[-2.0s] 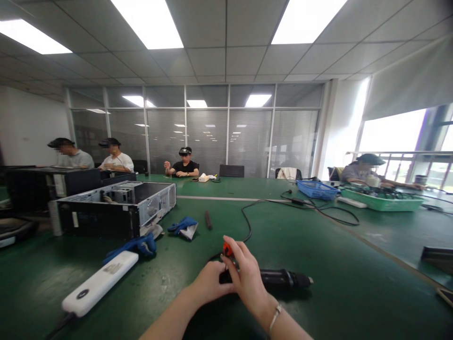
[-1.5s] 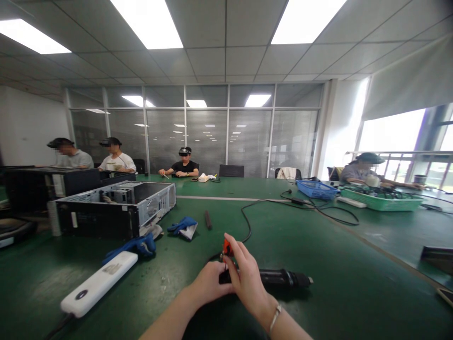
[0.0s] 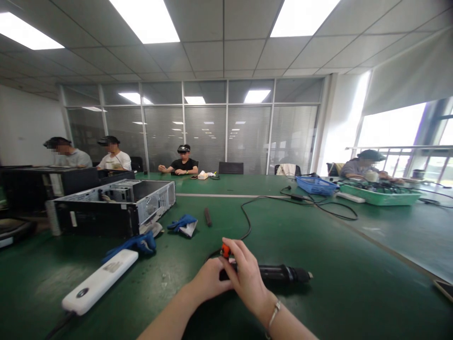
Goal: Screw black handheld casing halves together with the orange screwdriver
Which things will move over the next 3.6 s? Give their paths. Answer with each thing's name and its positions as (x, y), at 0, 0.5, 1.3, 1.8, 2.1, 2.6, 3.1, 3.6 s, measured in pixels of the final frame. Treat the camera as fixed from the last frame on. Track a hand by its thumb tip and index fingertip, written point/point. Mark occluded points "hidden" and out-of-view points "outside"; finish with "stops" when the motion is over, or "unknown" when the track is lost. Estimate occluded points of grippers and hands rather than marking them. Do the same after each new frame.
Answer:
orange-handled screwdriver: (226, 252) (225, 251) (224, 251) (225, 252) (226, 249) (226, 250) (231, 249) (247, 329)
black corded electric screwdriver body: (268, 275) (267, 275) (267, 276) (267, 275) (267, 275) (266, 275) (277, 276) (266, 275)
black casing half: (262, 269) (262, 269) (261, 269) (262, 269) (261, 269) (261, 269) (275, 270) (253, 269)
left hand: (234, 281)/(236, 278) (235, 282)/(236, 277) (233, 280)/(236, 278) (234, 281)/(236, 277) (235, 281)/(238, 274) (235, 280)/(237, 275) (240, 288)/(238, 274) (240, 290)/(237, 262)
right hand: (227, 259)/(222, 241) (228, 257)/(222, 239) (227, 260)/(223, 237) (227, 259)/(223, 238) (228, 259)/(226, 236) (229, 260)/(225, 237) (233, 256)/(238, 223) outside/(235, 324)

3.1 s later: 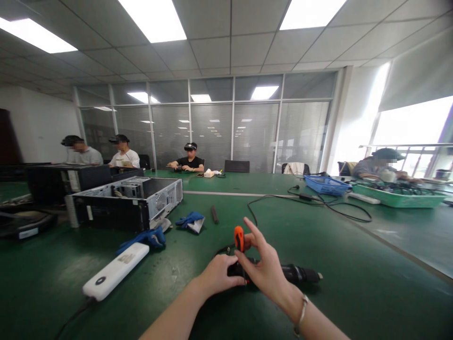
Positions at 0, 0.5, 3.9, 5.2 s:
orange-handled screwdriver: (239, 246) (255, 323) (266, 300) (266, 300)
black corded electric screwdriver body: (283, 274) (272, 273) (407, 273) (407, 273)
black casing half: (282, 268) (261, 266) (335, 249) (262, 276)
left hand: (247, 284)/(245, 270) (247, 286)/(244, 259) (246, 276)/(250, 276) (243, 285)/(243, 269)
right hand: (241, 253)/(246, 221) (257, 336)/(243, 318) (347, 260)/(352, 258) (293, 270)/(287, 259)

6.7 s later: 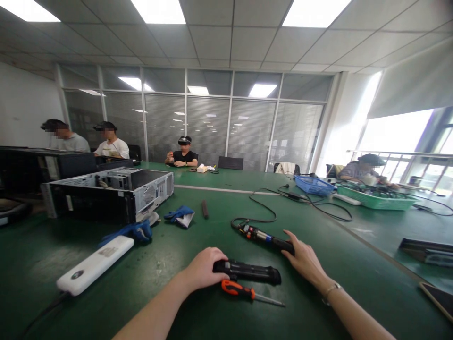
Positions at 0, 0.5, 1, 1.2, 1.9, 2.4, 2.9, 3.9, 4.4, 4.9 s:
orange-handled screwdriver: (249, 294) (249, 294) (249, 294) (249, 294) (249, 294) (249, 294) (249, 294) (249, 294) (249, 294) (243, 263)
black corded electric screwdriver body: (280, 245) (259, 250) (252, 251) (250, 250) (249, 252) (243, 253) (241, 253) (242, 254) (247, 259) (250, 263)
black casing half: (248, 272) (247, 271) (247, 272) (247, 271) (244, 273) (236, 247) (234, 246) (233, 247) (240, 254) (227, 255)
left hand: (228, 281)/(230, 264) (229, 281)/(230, 263) (229, 284)/(229, 265) (229, 283)/(229, 265) (224, 283)/(228, 269) (219, 255)/(225, 241) (216, 252)/(223, 239) (214, 253)/(220, 237) (223, 266)/(225, 247) (223, 267)/(226, 248)
right hand: (286, 250)/(284, 231) (265, 257)/(260, 232) (257, 258)/(252, 237) (260, 251)/(257, 240) (263, 283)/(254, 269) (255, 256)/(249, 245) (253, 254)/(247, 243) (249, 257)/(243, 244) (256, 260)/(254, 249) (241, 271)/(237, 256)

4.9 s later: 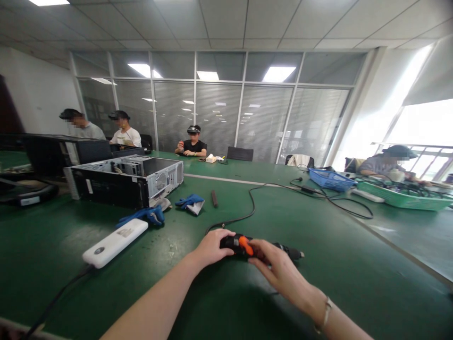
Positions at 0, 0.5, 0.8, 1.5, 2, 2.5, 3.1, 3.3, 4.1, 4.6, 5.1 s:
orange-handled screwdriver: (255, 251) (254, 234) (247, 239) (244, 232) (244, 234) (248, 229) (248, 233) (248, 230) (248, 233) (248, 233) (251, 229)
right hand: (253, 259)/(249, 244) (252, 242)/(256, 222) (249, 242)/(246, 223) (246, 236)/(243, 217) (249, 241)/(245, 222) (252, 239)/(248, 218) (251, 239)/(248, 221) (251, 239)/(250, 219) (250, 242)/(249, 221) (252, 240)/(249, 221) (255, 239)/(254, 217)

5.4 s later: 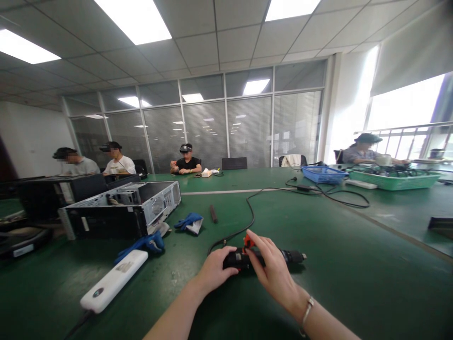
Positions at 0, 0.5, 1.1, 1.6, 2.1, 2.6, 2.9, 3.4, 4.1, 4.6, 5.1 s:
orange-handled screwdriver: (248, 243) (263, 234) (253, 235) (253, 235) (256, 237) (256, 233) (256, 233) (257, 235) (256, 235) (258, 236) (248, 254)
black corded electric screwdriver body: (262, 261) (266, 268) (267, 267) (268, 269) (267, 267) (266, 267) (266, 266) (265, 266) (265, 265) (266, 267) (274, 268)
black casing half: (242, 257) (255, 263) (253, 263) (253, 264) (254, 262) (253, 261) (253, 260) (252, 261) (252, 260) (253, 260) (256, 265)
left hand: (238, 274)/(239, 252) (247, 285)/(245, 260) (246, 287)/(245, 260) (245, 286)/(244, 258) (245, 284)/(244, 257) (244, 273)/(245, 256) (244, 273)/(245, 256) (243, 282)/(244, 255) (242, 282)/(242, 256) (241, 279)/(244, 254) (246, 280)/(249, 268)
right hand: (253, 252)/(248, 231) (264, 241)/(275, 220) (257, 242)/(256, 220) (255, 243)/(255, 222) (256, 242)/(257, 222) (258, 239)/(258, 217) (257, 241)/(257, 220) (258, 242)/(258, 219) (257, 242)/(256, 218) (259, 244)/(260, 222) (250, 261)/(248, 243)

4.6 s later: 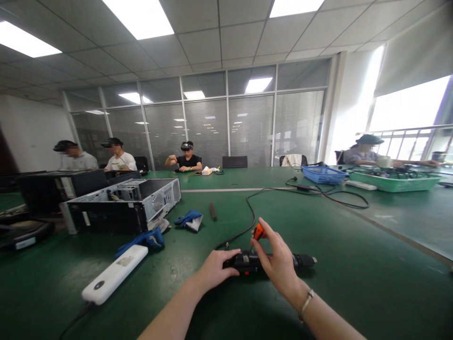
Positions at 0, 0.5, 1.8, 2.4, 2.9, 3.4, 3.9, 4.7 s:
orange-handled screwdriver: (258, 234) (247, 251) (235, 240) (233, 243) (233, 243) (234, 242) (234, 243) (241, 248)
black corded electric screwdriver body: (264, 264) (273, 265) (272, 263) (273, 262) (272, 264) (272, 262) (272, 263) (277, 262)
black casing half: (251, 258) (254, 262) (269, 257) (270, 256) (270, 258) (269, 257) (267, 258) (274, 256)
left hand: (240, 276)/(243, 252) (244, 277)/(248, 266) (240, 272)/(241, 271) (238, 270)/(242, 270) (239, 272)/(242, 270) (239, 272)/(243, 269) (239, 271)/(243, 268) (242, 273)/(246, 266)
right hand: (258, 242)/(260, 221) (249, 258)/(247, 240) (239, 249)/(230, 228) (238, 251)/(229, 231) (238, 251)/(230, 229) (238, 252)/(231, 229) (238, 252)/(231, 229) (244, 262)/(247, 236)

